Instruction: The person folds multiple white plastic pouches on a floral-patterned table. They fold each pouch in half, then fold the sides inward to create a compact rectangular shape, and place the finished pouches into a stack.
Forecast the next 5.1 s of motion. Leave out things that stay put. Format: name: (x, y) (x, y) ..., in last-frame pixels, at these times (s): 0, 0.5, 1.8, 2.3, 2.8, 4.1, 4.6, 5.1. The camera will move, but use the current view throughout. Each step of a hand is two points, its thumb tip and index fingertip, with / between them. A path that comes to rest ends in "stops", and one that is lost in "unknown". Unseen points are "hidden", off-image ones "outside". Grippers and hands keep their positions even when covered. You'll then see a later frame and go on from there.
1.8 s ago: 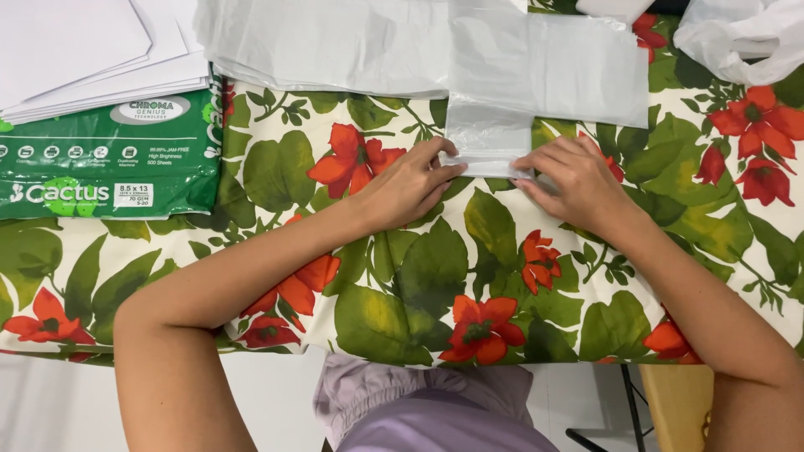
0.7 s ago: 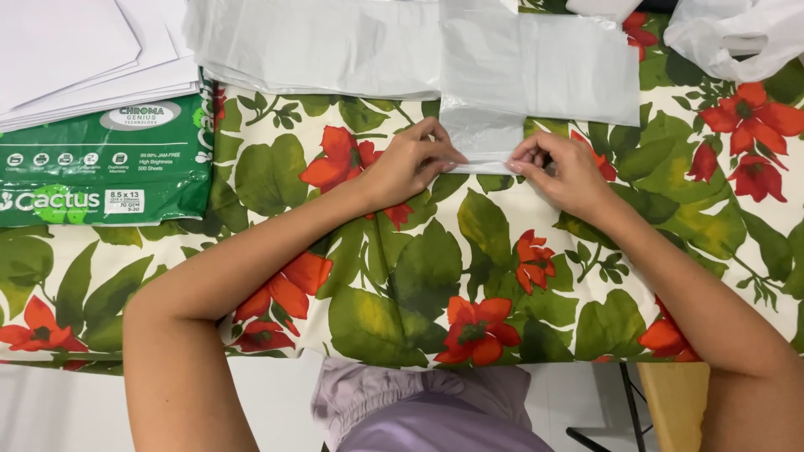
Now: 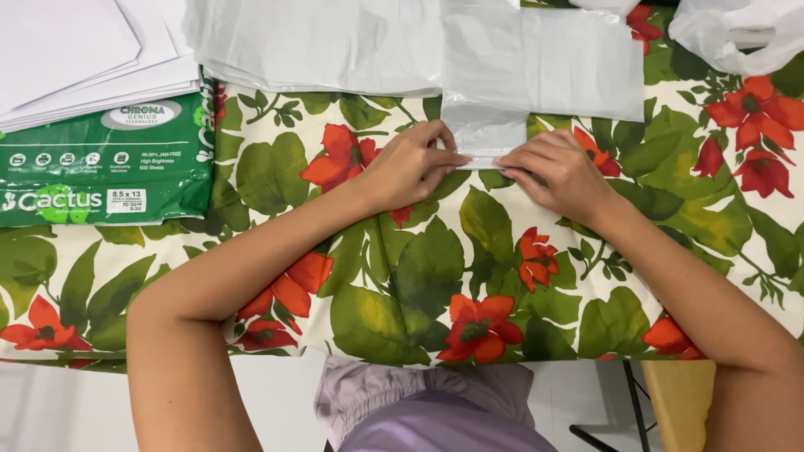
left hand: (451, 169)/(462, 163) (453, 163)/(462, 157) (440, 152)/(464, 154) (452, 168)/(462, 158) (443, 154)/(461, 151) (448, 162)/(458, 157) stops
right hand: (504, 170)/(501, 165) (504, 162)/(500, 157) (512, 149)/(516, 144) (503, 163)/(505, 155) (508, 156)/(507, 154) (514, 154)/(515, 147) (508, 161)/(508, 154) (512, 166)/(513, 157)

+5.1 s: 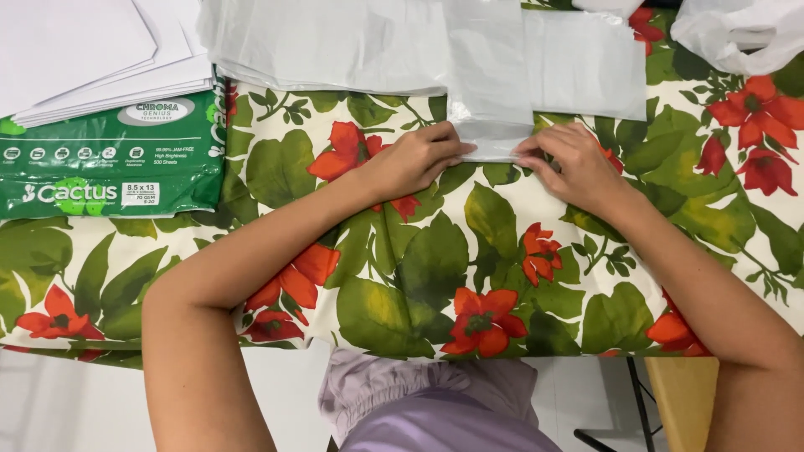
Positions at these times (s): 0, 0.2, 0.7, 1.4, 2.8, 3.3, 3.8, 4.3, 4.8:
right hand: (516, 162)/(517, 153) (514, 165)/(515, 159) (523, 162)/(523, 157) (518, 166)/(517, 159) (519, 155)/(526, 145) (517, 154)/(518, 144) (519, 147)/(527, 140) (517, 151)/(518, 146) (517, 145)/(526, 137)

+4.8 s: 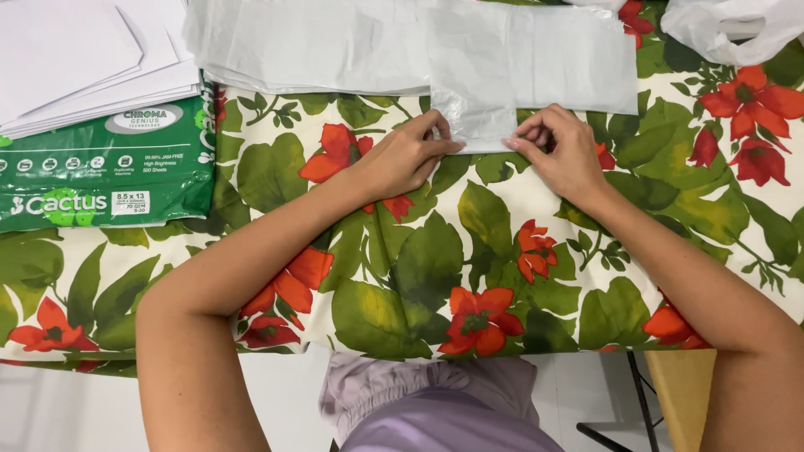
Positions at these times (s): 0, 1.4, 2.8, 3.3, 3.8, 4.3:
left hand: (439, 153)/(454, 150) (439, 146)/(456, 142) (442, 151)/(455, 147) (483, 180)/(485, 134) (505, 191)/(493, 129) (502, 191)/(492, 130)
right hand: (508, 143)/(517, 134) (508, 147)/(510, 142) (512, 141)/(511, 138) (511, 143)/(510, 132) (541, 150)/(533, 123) (528, 166)/(519, 125)

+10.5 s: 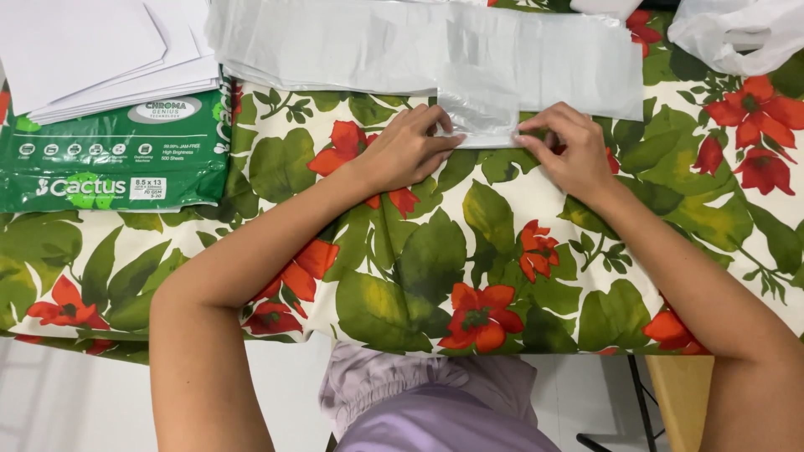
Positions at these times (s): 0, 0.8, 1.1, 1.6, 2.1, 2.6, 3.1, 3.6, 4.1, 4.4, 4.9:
white plastic pouch: (479, 107) (476, 112) (476, 111) (477, 114) (477, 115) (479, 121) (481, 122) (479, 128) stops
right hand: (516, 141)/(518, 132) (518, 137)/(521, 131) (512, 147)/(512, 136) (515, 142)/(516, 137) (508, 147)/(509, 138) (510, 145)/(512, 137) (506, 151)/(511, 144) (509, 145)/(514, 139) (508, 149)/(509, 148) (508, 145)/(511, 142) (510, 153)/(512, 139)

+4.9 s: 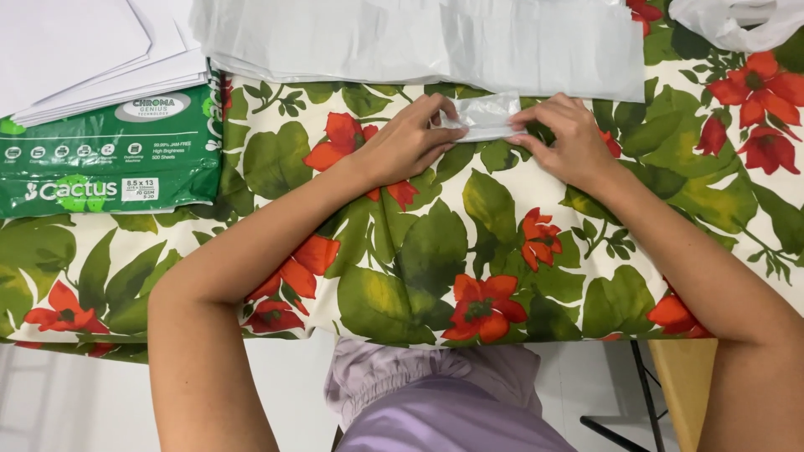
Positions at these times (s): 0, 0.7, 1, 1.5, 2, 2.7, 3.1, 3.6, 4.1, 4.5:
left hand: (450, 144)/(458, 135) (423, 136)/(464, 127) (426, 133)/(464, 126) (432, 137)/(463, 128) (431, 136)/(463, 129) (427, 145)/(461, 128) (445, 134)/(456, 129) (435, 135)/(456, 134) (445, 138)/(456, 133) (442, 140)/(457, 135)
right hand: (511, 137)/(512, 123) (512, 127)/(512, 122) (514, 126)/(515, 122) (515, 125)/(516, 121) (549, 134)/(526, 108) (516, 141)/(513, 126) (516, 135)/(517, 128) (519, 130)/(520, 123) (510, 136)/(516, 130) (511, 130)/(517, 125)

